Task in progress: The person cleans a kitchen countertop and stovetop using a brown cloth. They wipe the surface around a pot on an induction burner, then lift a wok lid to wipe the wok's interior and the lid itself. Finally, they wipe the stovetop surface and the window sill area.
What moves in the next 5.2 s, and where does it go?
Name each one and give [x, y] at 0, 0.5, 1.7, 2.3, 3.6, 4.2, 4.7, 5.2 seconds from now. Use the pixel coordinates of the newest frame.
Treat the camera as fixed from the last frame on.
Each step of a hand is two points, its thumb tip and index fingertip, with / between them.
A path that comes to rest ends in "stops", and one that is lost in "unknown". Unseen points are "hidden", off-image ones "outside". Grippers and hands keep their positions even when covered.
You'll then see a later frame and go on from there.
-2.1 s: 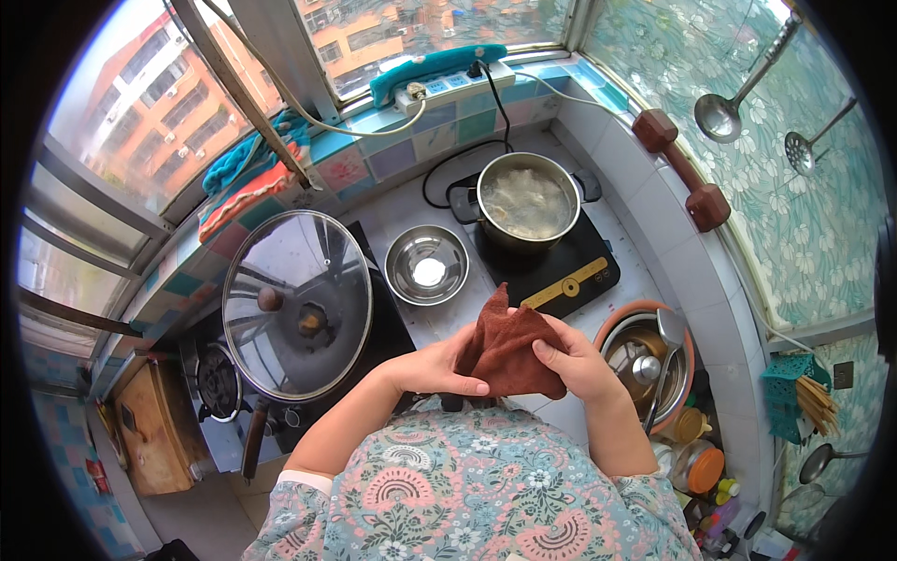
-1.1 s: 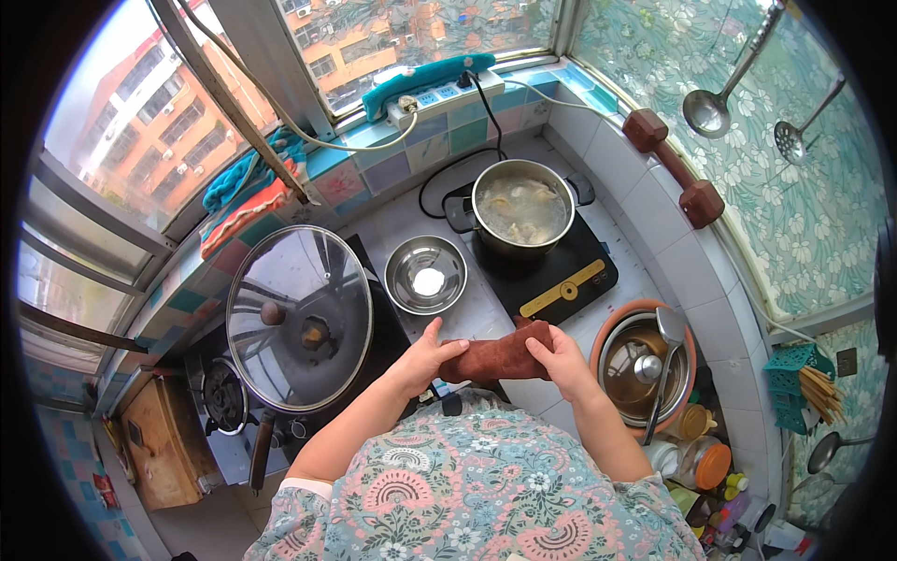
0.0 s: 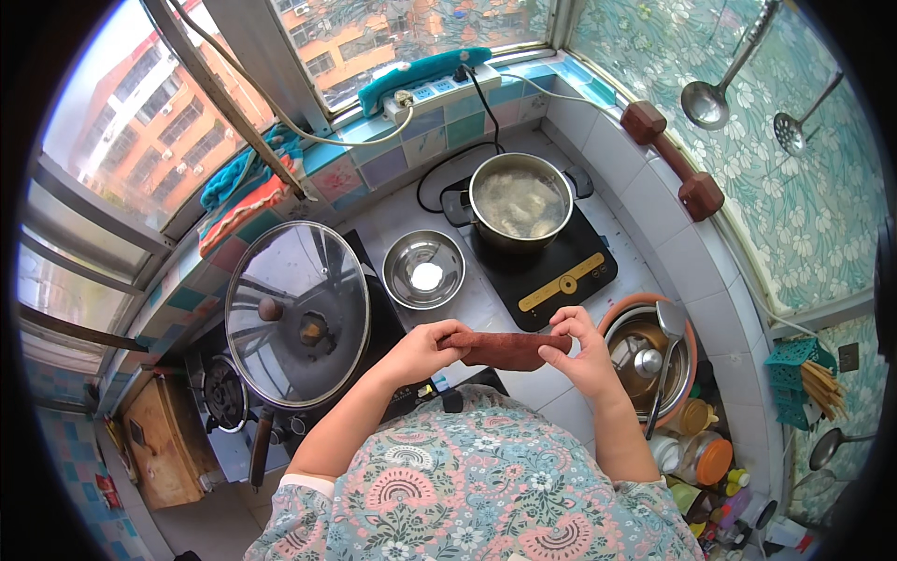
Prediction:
brown cloth: [506, 351] [491, 333] [501, 339] [466, 340] [479, 350] [493, 348] stops
left hand: [464, 352]/[472, 341] [438, 299]/[481, 300] [461, 334]/[459, 346] [457, 339]/[452, 315] [453, 342]/[464, 308] [472, 368]/[481, 322] [475, 374]/[482, 322] [474, 360]/[484, 337]
right hand: [541, 354]/[547, 334] [530, 342]/[509, 318] [559, 323]/[523, 318] [528, 341]/[527, 333] [506, 347]/[499, 323] [503, 347]/[499, 327] [507, 355]/[492, 330] [487, 372]/[489, 330]

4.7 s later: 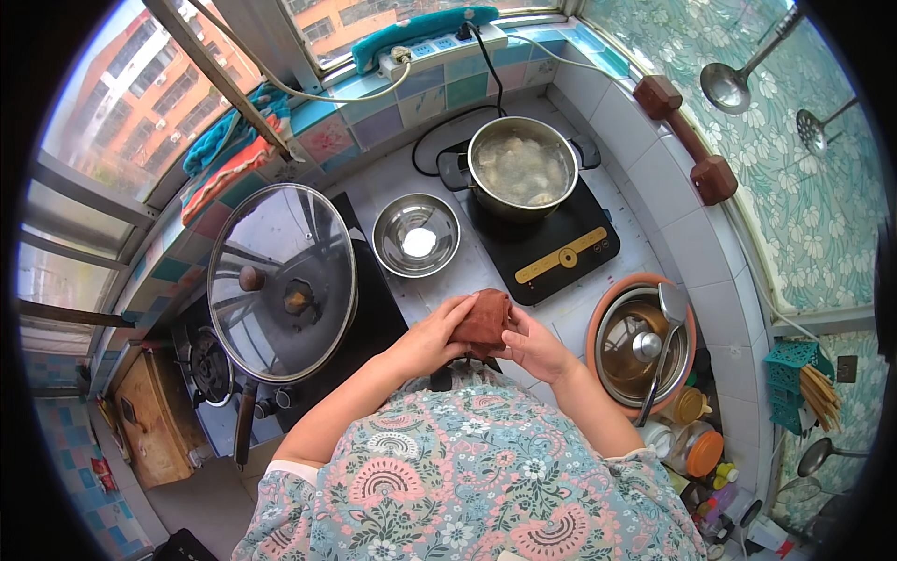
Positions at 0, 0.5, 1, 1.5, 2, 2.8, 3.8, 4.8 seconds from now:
brown cloth: [485, 323] [485, 326] [483, 317] [478, 328] [482, 329] [488, 331] [463, 311] [464, 314]
left hand: [467, 349]/[476, 294] [466, 334]/[477, 310] [446, 307]/[458, 295] [433, 326]/[454, 326] [444, 342]/[460, 344] [476, 330]/[464, 309] [454, 304]/[446, 292] [456, 306]/[448, 295]
right hand: [502, 331]/[486, 302] [480, 348]/[483, 302] [514, 322]/[512, 298] [511, 322]/[500, 313] [522, 325]/[516, 297] [505, 337]/[504, 319] [584, 264]/[582, 250] [587, 275]/[573, 255]

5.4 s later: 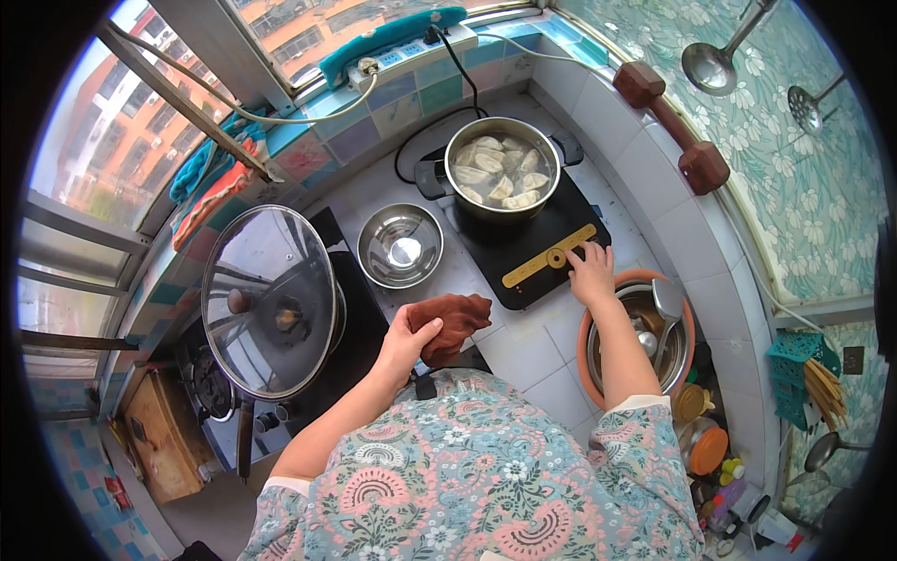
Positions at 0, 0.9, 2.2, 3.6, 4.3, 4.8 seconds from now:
brown cloth: [448, 325] [472, 339] [474, 347] [470, 324] [477, 322] [487, 320]
left hand: [440, 320]/[434, 307] [442, 323]/[449, 301] [446, 349]/[462, 319] [434, 315]/[433, 295] [443, 332]/[448, 315] [440, 314]/[452, 299]
right hand: [571, 274]/[564, 251] [498, 331]/[488, 304] [485, 344]/[479, 314] [515, 311]/[502, 294] [520, 317]/[486, 306] [522, 323]/[510, 303]

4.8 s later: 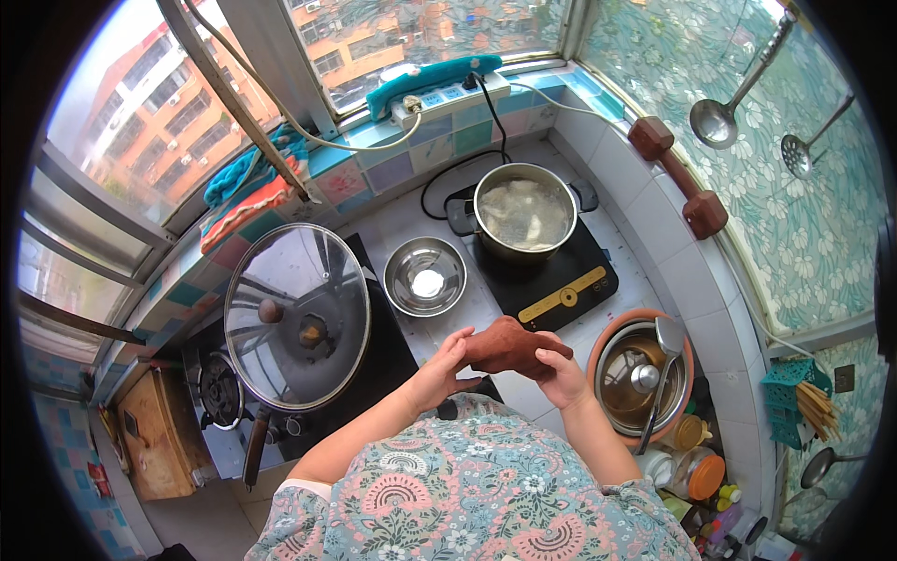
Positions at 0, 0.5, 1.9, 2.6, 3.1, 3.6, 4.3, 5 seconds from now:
brown cloth: [507, 349] [497, 353] [494, 357] [482, 370] [475, 362] [482, 373] [500, 377] [492, 332]
left hand: [466, 341]/[474, 329] [468, 348]/[474, 332] [465, 343]/[467, 328] [468, 340]/[477, 338] [454, 334]/[459, 323] [469, 346]/[476, 336] [493, 375]/[494, 354] [444, 345]/[445, 326]
right hand: [540, 352]/[529, 334] [527, 356]/[522, 337] [515, 364]/[503, 340] [499, 361]/[487, 357] [511, 352]/[504, 340] [500, 377]/[485, 354] [518, 346]/[514, 350] [507, 334]/[501, 316]

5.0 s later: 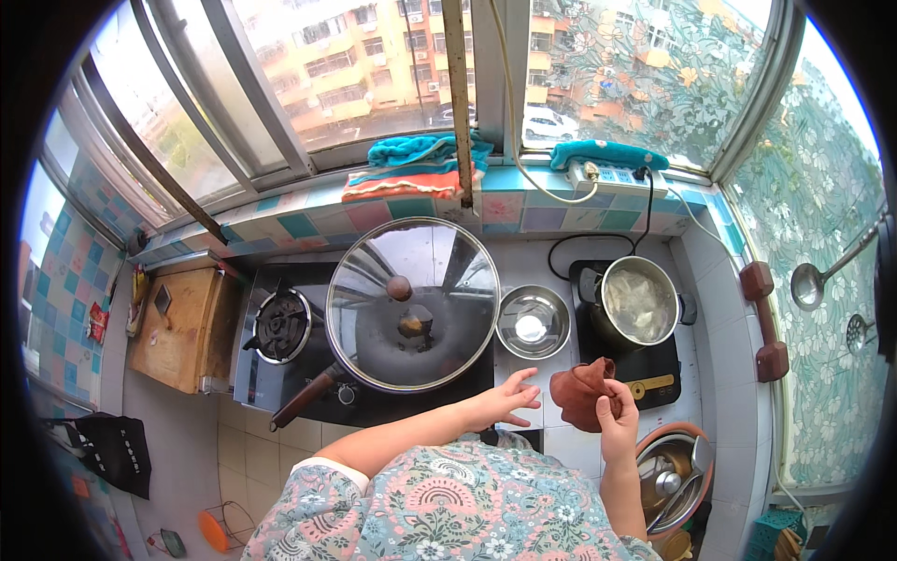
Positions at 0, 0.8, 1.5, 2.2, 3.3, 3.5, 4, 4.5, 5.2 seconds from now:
brown cloth: [583, 393] [528, 424] [493, 416] [273, 325] [363, 280] [380, 262] [466, 261] [415, 245] [359, 331]
left hand: [536, 387]/[536, 371] [528, 423]/[544, 398] [481, 457]/[483, 404] [278, 334]/[276, 298] [360, 293]/[373, 275] [378, 275]/[391, 258] [453, 279]/[473, 277] [404, 264]/[422, 251] [347, 357]/[371, 355]
right hand: [595, 399]/[596, 382] [527, 449]/[554, 417] [483, 442]/[477, 409] [405, 287]/[428, 273] [402, 291]/[418, 288] [398, 292]/[415, 287] [394, 294]/[414, 277] [396, 292]/[417, 285] [402, 287]/[425, 278]

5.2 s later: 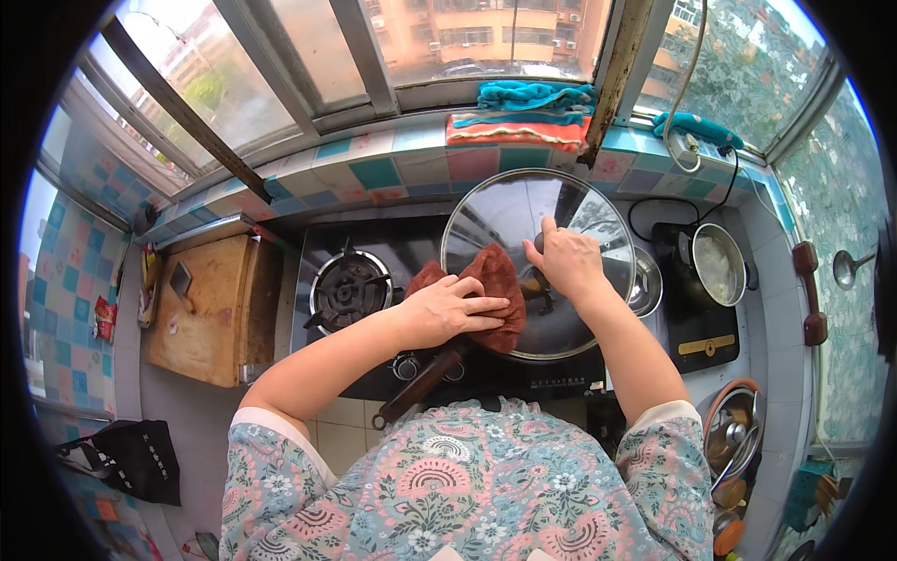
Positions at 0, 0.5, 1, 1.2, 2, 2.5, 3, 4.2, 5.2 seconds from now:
brown cloth: [484, 296] [539, 314] [546, 301] [608, 260] [550, 194] [574, 190] [639, 241] [521, 281] [557, 269]
glass wok lid with brown knob: [537, 265] [553, 259] [560, 240] [545, 261] [539, 272] [540, 271] [418, 247] [393, 288] [375, 317]
left hand: [469, 327]/[501, 323] [540, 311]/[554, 274] [562, 251]/[556, 229] [555, 257]/[555, 238] [548, 277]/[555, 257] [538, 270]/[546, 248] [393, 235]/[387, 215] [372, 282]/[364, 265] [357, 309]/[346, 293]
right hand: [527, 245]/[550, 235] [567, 272]/[583, 233] [557, 323]/[561, 297] [615, 269]/[629, 243] [544, 210]/[560, 178] [587, 199]/[593, 169] [644, 241]/[664, 214] [554, 283]/[529, 263] [572, 274]/[548, 249]

